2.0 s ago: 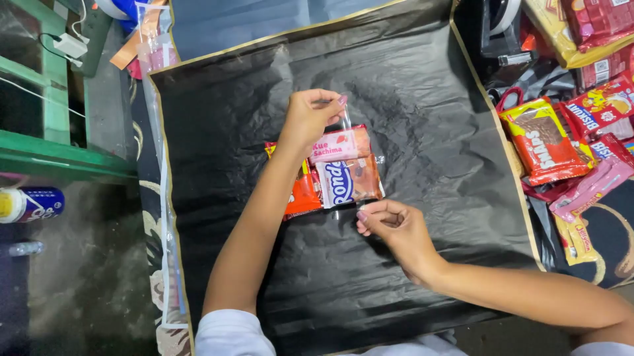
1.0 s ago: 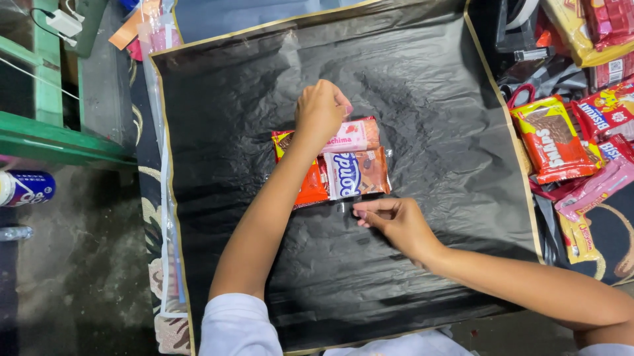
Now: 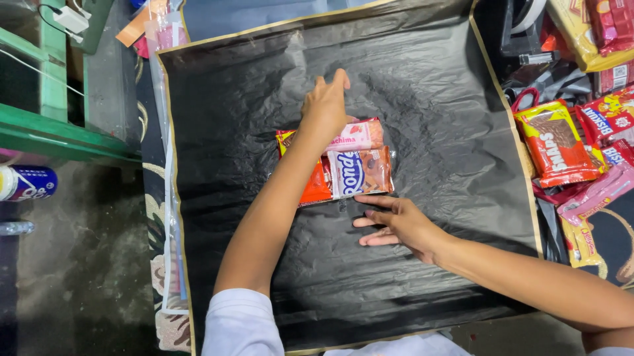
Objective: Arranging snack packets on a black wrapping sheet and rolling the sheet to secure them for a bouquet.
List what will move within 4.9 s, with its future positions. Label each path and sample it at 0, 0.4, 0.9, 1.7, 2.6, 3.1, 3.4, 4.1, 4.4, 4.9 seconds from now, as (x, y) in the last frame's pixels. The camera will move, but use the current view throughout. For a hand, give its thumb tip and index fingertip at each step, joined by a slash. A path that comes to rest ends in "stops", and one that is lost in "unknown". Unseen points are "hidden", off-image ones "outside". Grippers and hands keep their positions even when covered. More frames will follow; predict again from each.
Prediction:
left hand: (350, 121)/(344, 91) (329, 137)/(313, 110) (336, 186)/(315, 136) (332, 187)/(308, 133) (331, 185)/(320, 144) (333, 184)/(331, 151) (339, 165)/(339, 141) (348, 167)/(350, 143) stops
right hand: (367, 214)/(356, 198) (378, 202)/(377, 179) (365, 194)/(363, 160) (363, 201)/(359, 162) (373, 195)/(366, 155) (377, 202)/(369, 155) (373, 194)/(366, 157) (361, 179)/(362, 156) (364, 174)/(357, 155) (365, 165)/(355, 135)

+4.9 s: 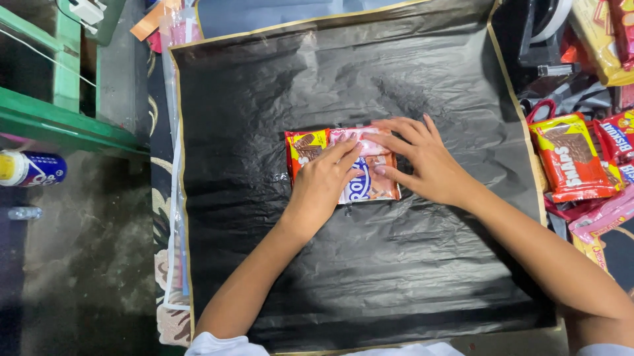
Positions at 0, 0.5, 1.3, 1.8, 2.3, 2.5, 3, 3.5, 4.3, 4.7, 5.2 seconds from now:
long clear tape strip: hidden hidden hidden (565, 73) (585, 141) (567, 148) (522, 149) (341, 161) (315, 172) stops
left hand: (362, 171)/(362, 149) (365, 169)/(361, 148) (546, 74)/(528, 65) (552, 68)/(561, 91) (575, 69)/(563, 98) (571, 83)/(557, 102) (539, 78)/(515, 109) (331, 92)/(329, 90) (308, 106)/(310, 112) (309, 120)/(310, 120) (315, 121)/(314, 120)
right hand: (377, 171)/(369, 140) (380, 166)/(372, 139) (584, 71)/(574, 61) (589, 61)/(584, 68) outside/(616, 218) outside/(583, 215) (551, 210)/(515, 209) (359, 232)/(356, 228) (326, 241)/(325, 243) (327, 234)/(317, 228) (335, 230)/(320, 216)

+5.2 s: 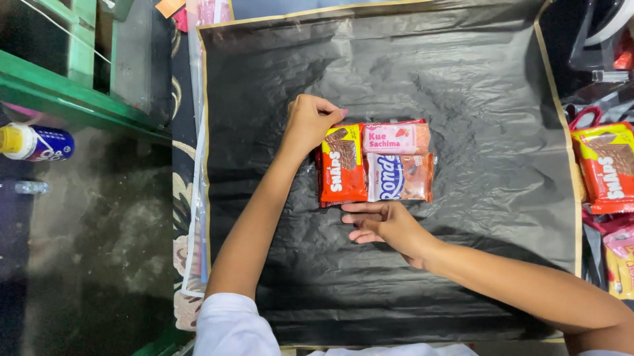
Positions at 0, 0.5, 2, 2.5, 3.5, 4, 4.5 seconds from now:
left hand: (343, 113)/(342, 112) (346, 118)/(343, 117) (336, 113)/(327, 99) (352, 122)/(337, 132) (372, 173)/(363, 132) (361, 185)/(348, 150) (339, 175)/(332, 138)
right hand: (359, 226)/(344, 210) (360, 221)/(346, 211) (338, 198)/(335, 158) (337, 197)/(336, 156) (381, 183)/(388, 135) (399, 183)/(402, 144) (418, 170)/(428, 127)

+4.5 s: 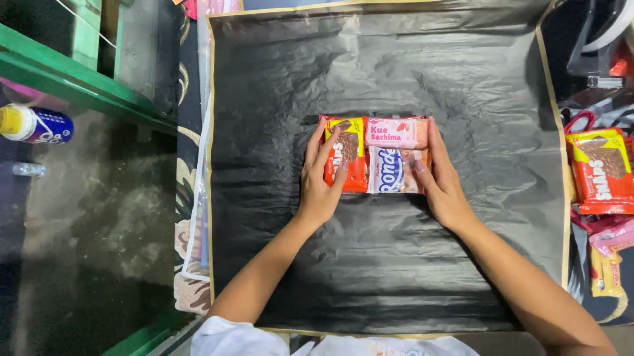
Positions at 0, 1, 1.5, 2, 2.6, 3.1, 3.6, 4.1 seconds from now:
left hand: (342, 165)/(338, 129) (369, 176)/(369, 160) (354, 171)/(352, 142) (327, 159)/(318, 126) (360, 177)/(366, 150) (363, 178)/(368, 154) (363, 176)/(368, 153) (403, 225)/(413, 220)
right hand: (419, 163)/(431, 122) (384, 193)/(390, 156) (399, 178)/(399, 142) (435, 162)/(436, 123) (394, 189)/(392, 157) (406, 178)/(410, 140) (427, 161)/(433, 121) (444, 136)/(425, 118)

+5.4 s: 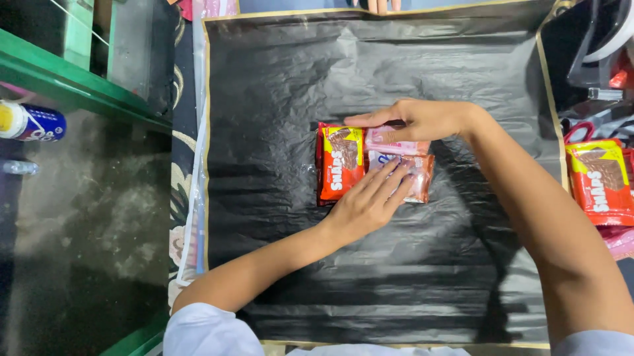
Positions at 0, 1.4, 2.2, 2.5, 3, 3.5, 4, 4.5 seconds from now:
left hand: (406, 200)/(411, 178) (348, 180)/(349, 148) (382, 178)/(395, 149) (406, 178)/(416, 144) (405, 177)/(415, 148) (404, 177)/(411, 145) (400, 166)/(405, 145) (400, 168)/(420, 142)
right hand: (377, 143)/(351, 126) (405, 214)/(397, 158) (426, 180)/(447, 126) (415, 179)/(437, 131) (421, 152)/(442, 115) (411, 158)/(420, 120) (406, 165)/(411, 120) (422, 180)/(421, 125)

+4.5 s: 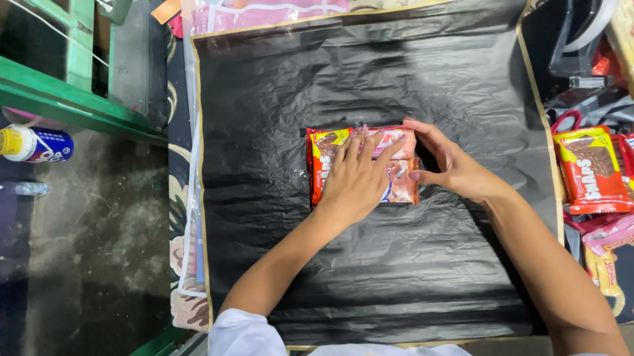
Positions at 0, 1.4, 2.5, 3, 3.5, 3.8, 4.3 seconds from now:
short clear tape piece: hidden (591, 75) (446, 158) (420, 149) (421, 161) (418, 163) (415, 169)
left hand: (385, 168)/(402, 142) (400, 178)/(402, 141) (398, 174)/(403, 143) (388, 172)/(386, 146) (387, 173)/(393, 139) stops
right hand: (408, 179)/(404, 125) (592, 66)/(600, 84) (451, 152)/(446, 151) (422, 144)/(416, 141) (425, 161)/(418, 160) (422, 164)/(418, 164) (417, 174)/(412, 170)

